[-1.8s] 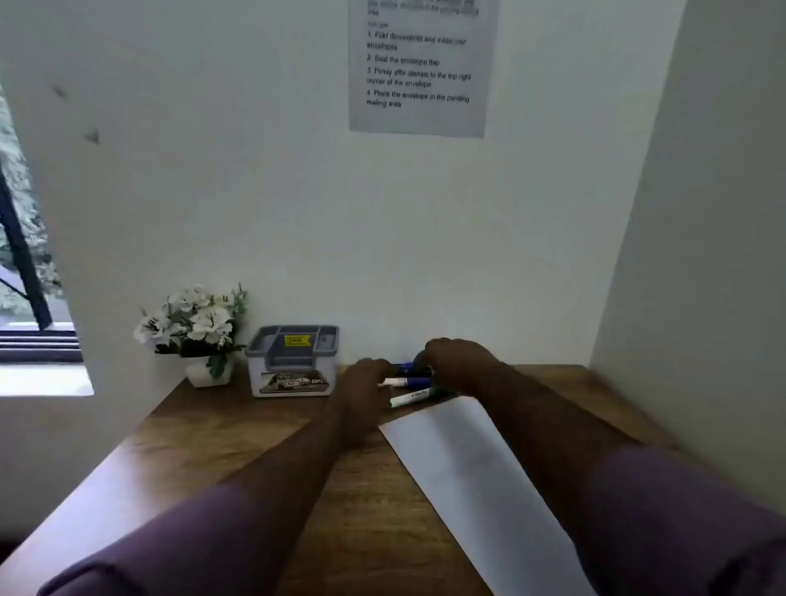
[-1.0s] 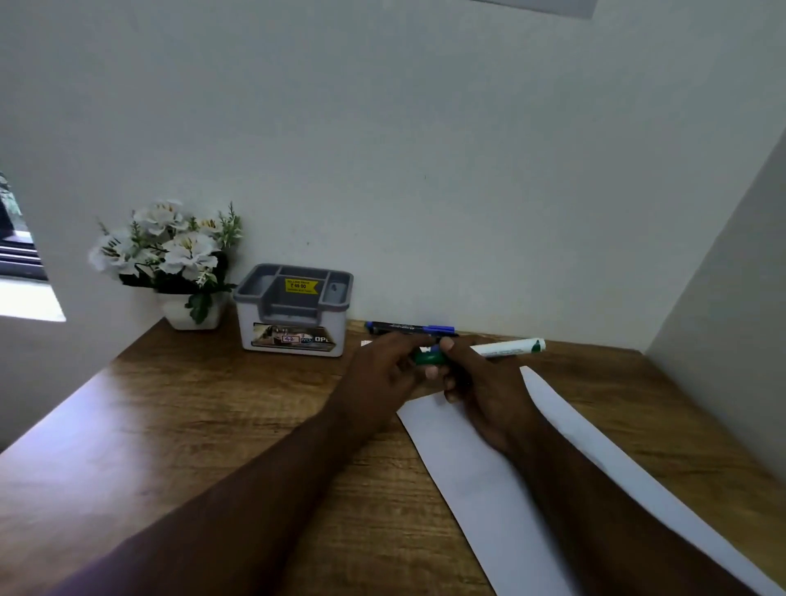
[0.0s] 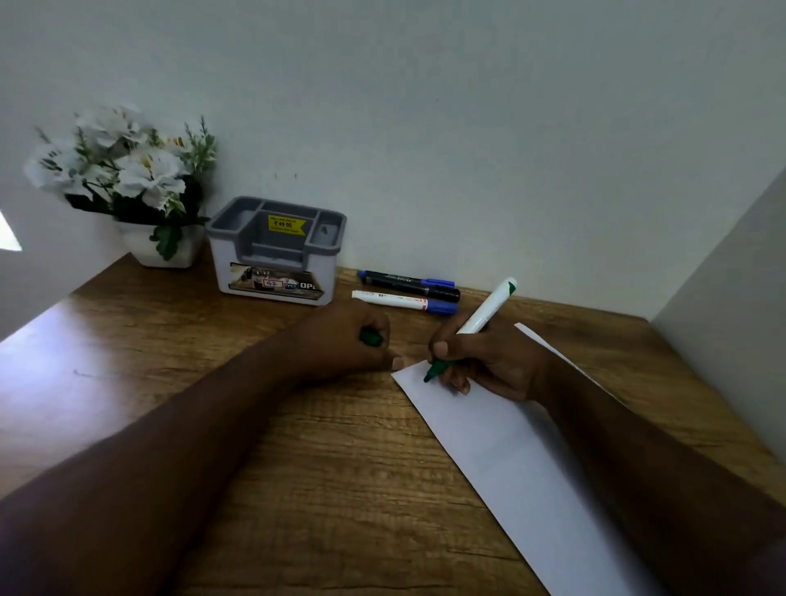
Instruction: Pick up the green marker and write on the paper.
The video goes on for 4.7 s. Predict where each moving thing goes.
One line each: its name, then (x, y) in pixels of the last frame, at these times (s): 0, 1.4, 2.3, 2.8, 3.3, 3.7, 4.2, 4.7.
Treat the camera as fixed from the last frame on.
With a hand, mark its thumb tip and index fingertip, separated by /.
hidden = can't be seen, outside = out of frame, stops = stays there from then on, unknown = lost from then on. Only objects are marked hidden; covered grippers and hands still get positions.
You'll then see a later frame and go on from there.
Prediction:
green marker with white barrel: (474, 326) (461, 342) (465, 335) (467, 327) (474, 323) (471, 329) (483, 324) (499, 319)
green marker cap: (371, 337) (375, 335) (375, 335) (375, 336) (375, 336) (375, 335) (375, 336) (379, 323)
left hand: (406, 360)/(383, 355) (401, 368)/(399, 356) (401, 366)/(398, 357) (401, 369)/(398, 357) (402, 368)/(398, 357) (401, 367)/(398, 356) (403, 368)/(397, 356) (409, 349)/(408, 336)
right hand: (428, 348)/(431, 352) (408, 364)/(408, 366) (418, 351)/(420, 361) (421, 343)/(425, 356) (431, 341)/(432, 350) (425, 344)/(427, 347) (438, 334)/(442, 349) (457, 308)/(448, 326)

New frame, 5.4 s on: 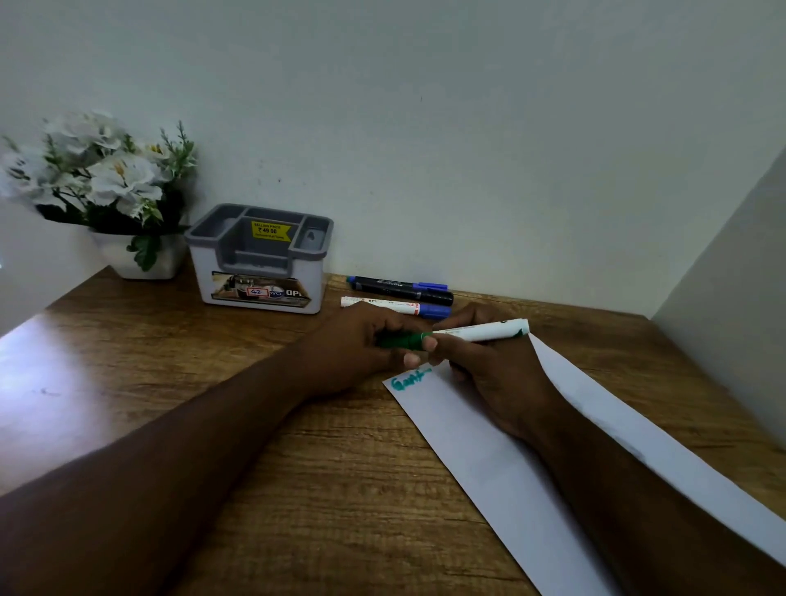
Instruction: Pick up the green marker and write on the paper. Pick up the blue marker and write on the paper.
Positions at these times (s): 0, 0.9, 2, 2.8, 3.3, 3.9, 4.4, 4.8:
green marker with white barrel: (457, 334) (357, 247) (196, 222) stops
blue marker with white barrel: (395, 306) (395, 306) (395, 306) (479, 318) (503, 323) (490, 330) stops
green marker cap: (399, 340) (308, 274) hidden hidden hidden hidden hidden hidden
left hand: (426, 355)/(443, 333) (338, 282)/(321, 259) (220, 242)/(198, 203) (432, 317)/(436, 343) (432, 358)/(428, 372) (424, 348)/(426, 373) stops
right hand: (424, 336)/(433, 334) (421, 357)/(423, 342) (387, 307)/(377, 290) (449, 316)/(441, 331) (476, 313)/(474, 332) (457, 325)/(454, 346) (460, 329)/(458, 347) (467, 328)/(466, 345)

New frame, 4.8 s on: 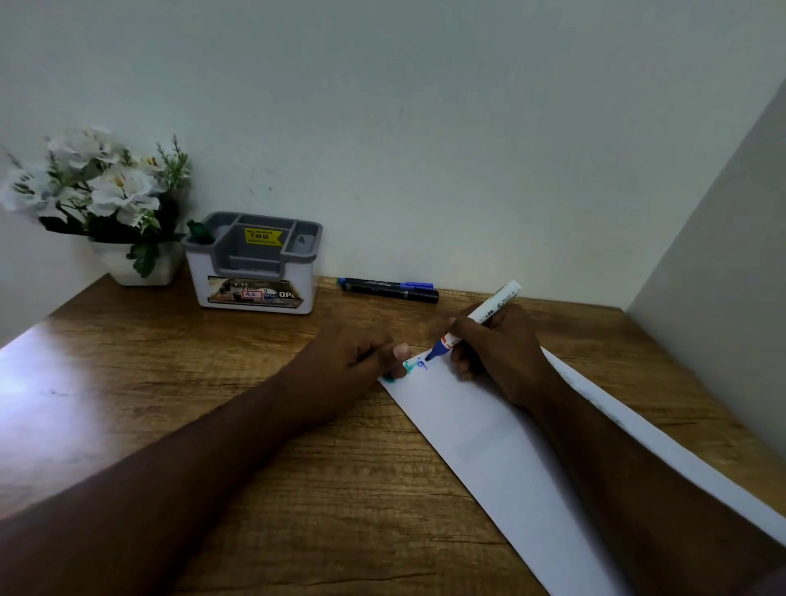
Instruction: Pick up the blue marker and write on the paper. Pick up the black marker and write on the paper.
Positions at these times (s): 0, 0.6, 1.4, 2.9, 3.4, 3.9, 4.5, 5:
blue marker with white barrel: (473, 320) (478, 316) (480, 315) (435, 320) (427, 300) (215, 232) (244, 233) (232, 232)
left hand: (410, 340)/(412, 366) (411, 341)/(414, 368) (410, 341)/(413, 367) (400, 349)/(405, 330) (399, 331)/(403, 324) (213, 240)/(192, 219) (244, 230)/(219, 196) (332, 307)/(331, 302)
right hand: (451, 322)/(449, 338) (452, 320)/(451, 330) (456, 318)/(456, 327) (413, 323)/(413, 320) (395, 326)/(388, 319) (320, 291)/(319, 292) (311, 306)/(306, 296) (397, 303)/(389, 285)

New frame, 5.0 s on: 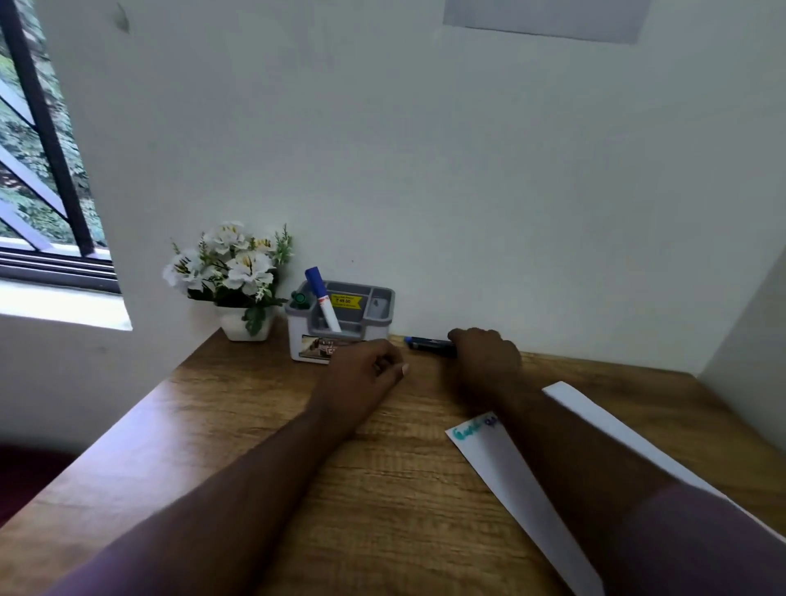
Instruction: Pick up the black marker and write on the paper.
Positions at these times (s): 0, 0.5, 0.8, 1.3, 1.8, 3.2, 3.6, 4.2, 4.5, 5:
black marker: (445, 349) (496, 342) (531, 370) (587, 363) (557, 369) (560, 371) (562, 368) (566, 366) (562, 368) (589, 356)
black marker cap: hidden (443, 357) (455, 388) (495, 454) (492, 452) (490, 452) (490, 452) (491, 452) (490, 451) (488, 439)
left hand: (407, 366)/(406, 362) (451, 359)/(447, 334) (465, 393)/(471, 377) (514, 471)/(515, 462) (509, 472)/(515, 461) (509, 468)/(520, 442) (509, 465)/(522, 434) (509, 468)/(515, 449) (509, 468)/(518, 448) (504, 448)/(521, 436)
right hand: (461, 363)/(452, 345) (459, 348)/(458, 351) (511, 345)/(513, 364) (543, 371)/(542, 366) (523, 394)/(521, 398) (525, 396)/(528, 397) (529, 394)/(531, 397) (535, 392)/(537, 392) (531, 394)/(532, 396) (540, 373)/(541, 372)

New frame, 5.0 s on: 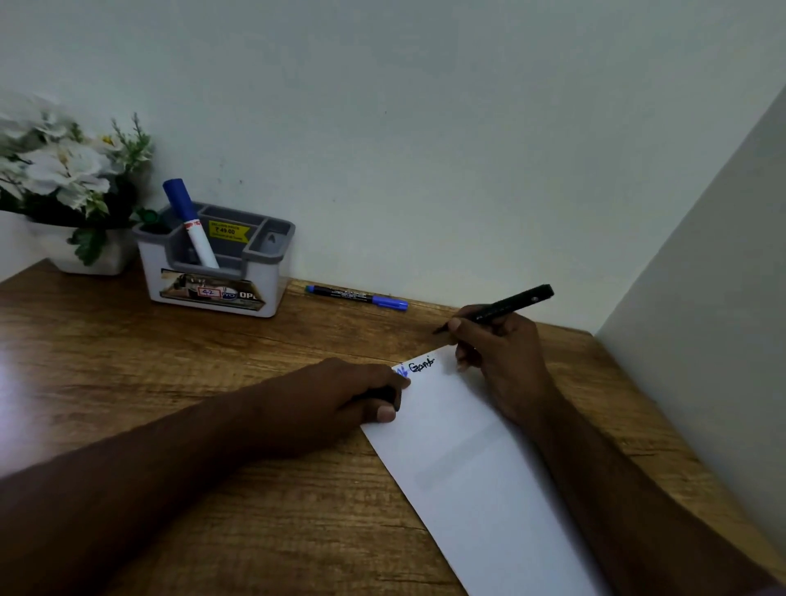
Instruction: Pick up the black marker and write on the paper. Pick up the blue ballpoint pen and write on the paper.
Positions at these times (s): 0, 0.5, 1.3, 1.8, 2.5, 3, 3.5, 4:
black marker: (497, 308) (451, 331) (393, 337) (311, 250) (269, 233) (258, 238) stops
blue pen with black barrel: (356, 296) (356, 296) (356, 296) (356, 296) (356, 296) (360, 297) (445, 325) (515, 303)
black marker cap: (382, 396) (372, 358) hidden hidden hidden hidden hidden hidden
blue pen cap: hidden hidden hidden hidden hidden hidden (382, 339) (412, 383)
left hand: (397, 406)/(419, 392) (392, 368)/(399, 365) (365, 367)/(371, 345) (276, 289)/(284, 278) (259, 277)/(269, 284) (290, 293)/(298, 296) (366, 344)/(367, 337) (398, 385)/(410, 356)
right hand: (448, 326)/(448, 325) (412, 341)/(398, 338) (354, 351)/(354, 362) (329, 254)/(299, 223) (278, 256)/(257, 243) (373, 302)/(373, 296) (400, 296)/(388, 335) (476, 306)/(473, 314)

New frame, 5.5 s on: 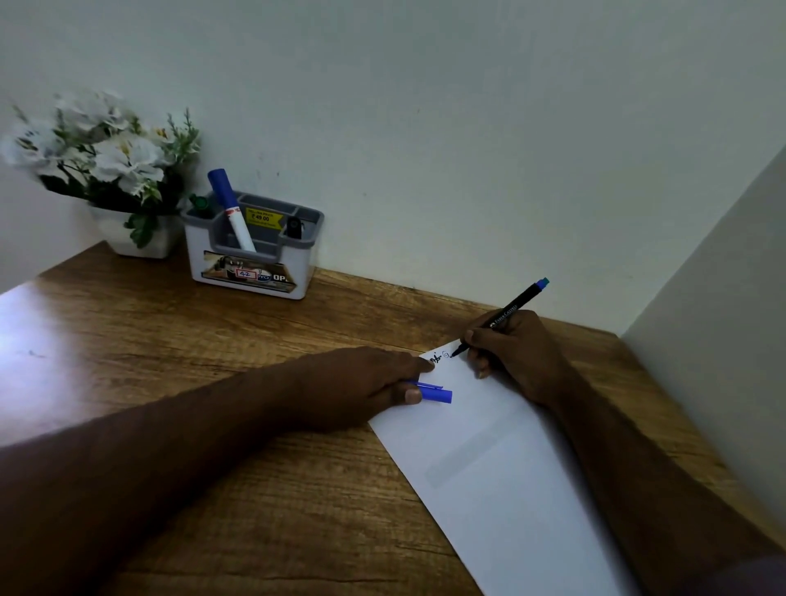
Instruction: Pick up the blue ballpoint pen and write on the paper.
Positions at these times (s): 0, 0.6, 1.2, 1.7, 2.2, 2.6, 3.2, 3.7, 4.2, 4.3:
blue pen with black barrel: (501, 317) (503, 314) (507, 312) (502, 318) (507, 315) (533, 306) (499, 306) (521, 297) (460, 322) (455, 315)
blue pen cap: (434, 393) (434, 394) (434, 394) (434, 394) (433, 394) (433, 387) (415, 330) (414, 330) (407, 335) (404, 329)
left hand: (422, 390)/(436, 363) (421, 391)/(435, 365) (421, 391)/(435, 365) (421, 391)/(434, 366) (421, 390)/(437, 363) (419, 381)/(437, 362) (404, 329)/(395, 351) stops
right hand: (465, 333)/(463, 341) (467, 330)/(466, 337) (470, 328)/(469, 337) (466, 333)/(462, 341) (472, 327)/(468, 334) (493, 306)/(480, 313) (460, 314)/(457, 313) (481, 301)/(480, 305) (423, 331)/(416, 323) (418, 328)/(411, 320)

